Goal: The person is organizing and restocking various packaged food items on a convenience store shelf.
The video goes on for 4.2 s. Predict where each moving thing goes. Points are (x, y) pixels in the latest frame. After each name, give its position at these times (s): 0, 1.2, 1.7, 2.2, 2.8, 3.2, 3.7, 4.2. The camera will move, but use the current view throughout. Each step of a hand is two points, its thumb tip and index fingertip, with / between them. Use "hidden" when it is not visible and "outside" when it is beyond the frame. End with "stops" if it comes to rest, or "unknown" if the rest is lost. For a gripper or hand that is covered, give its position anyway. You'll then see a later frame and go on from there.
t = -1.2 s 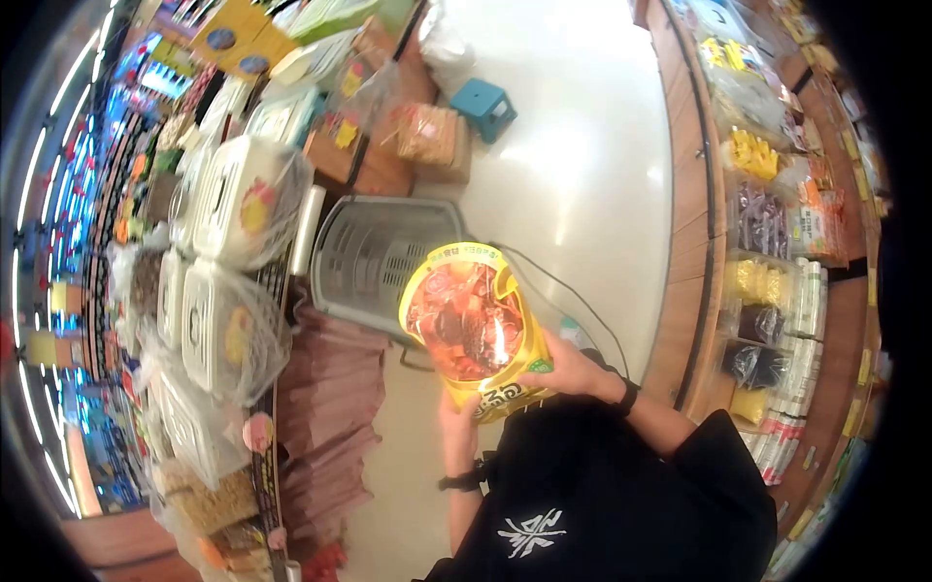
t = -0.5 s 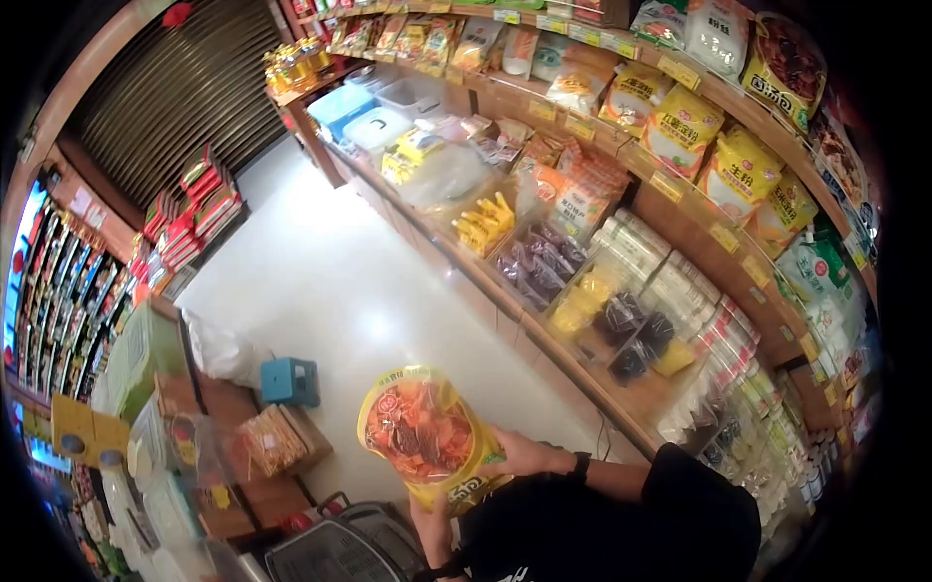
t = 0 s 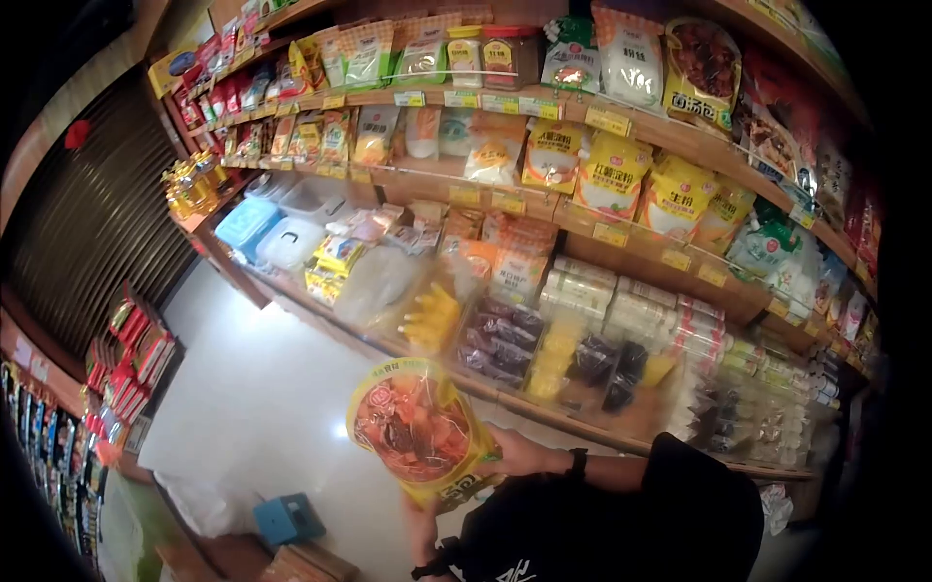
yellow mushroom soup packet: (422, 434) (696, 141) (720, 72) (717, 85) (712, 80) stops
left hand: (437, 495)/(413, 476) (667, 202)/(655, 178) (698, 109)/(684, 93) (696, 117)/(671, 96) (698, 113)/(674, 94) (697, 113)/(674, 92) (695, 114)/(678, 98) (696, 112)/(680, 98)
right hand: (476, 471)/(470, 433) (726, 204)/(728, 176) (741, 115)/(741, 105) (732, 124)/(750, 105) stops

